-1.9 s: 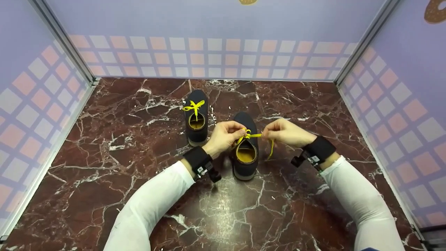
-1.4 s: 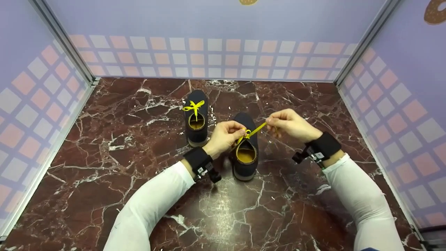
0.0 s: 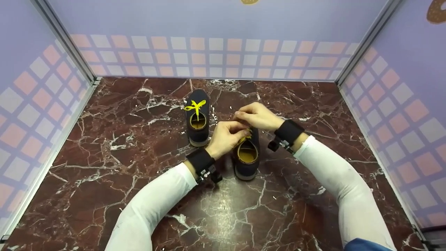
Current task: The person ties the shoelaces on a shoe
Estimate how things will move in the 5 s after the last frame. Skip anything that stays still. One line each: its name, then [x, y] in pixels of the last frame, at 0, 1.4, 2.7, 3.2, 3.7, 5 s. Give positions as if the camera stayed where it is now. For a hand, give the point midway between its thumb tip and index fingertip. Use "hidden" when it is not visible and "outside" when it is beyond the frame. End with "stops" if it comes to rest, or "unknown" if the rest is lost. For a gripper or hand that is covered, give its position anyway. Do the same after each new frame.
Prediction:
left hand: [246, 128] [233, 127] [250, 134] [255, 133] [251, 145] [246, 129]
right hand: [233, 115] [246, 126] [246, 126] [247, 126] [247, 126] [247, 139]

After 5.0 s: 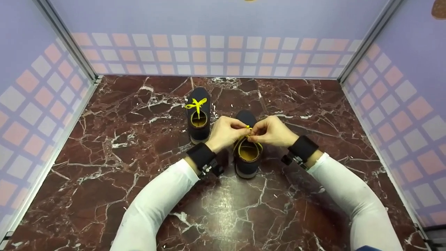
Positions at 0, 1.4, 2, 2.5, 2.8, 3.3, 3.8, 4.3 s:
right hand: [248, 137] [244, 128] [247, 131] [248, 129] [248, 127] [244, 122] [248, 124] [253, 127]

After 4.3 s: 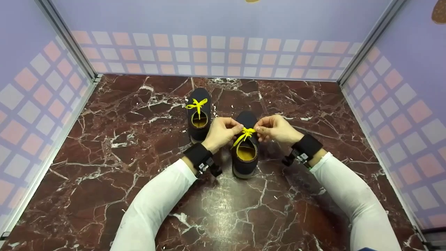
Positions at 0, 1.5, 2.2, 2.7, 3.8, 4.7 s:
right hand: [253, 128] [248, 137] [257, 143] [253, 129] [251, 128] [255, 130]

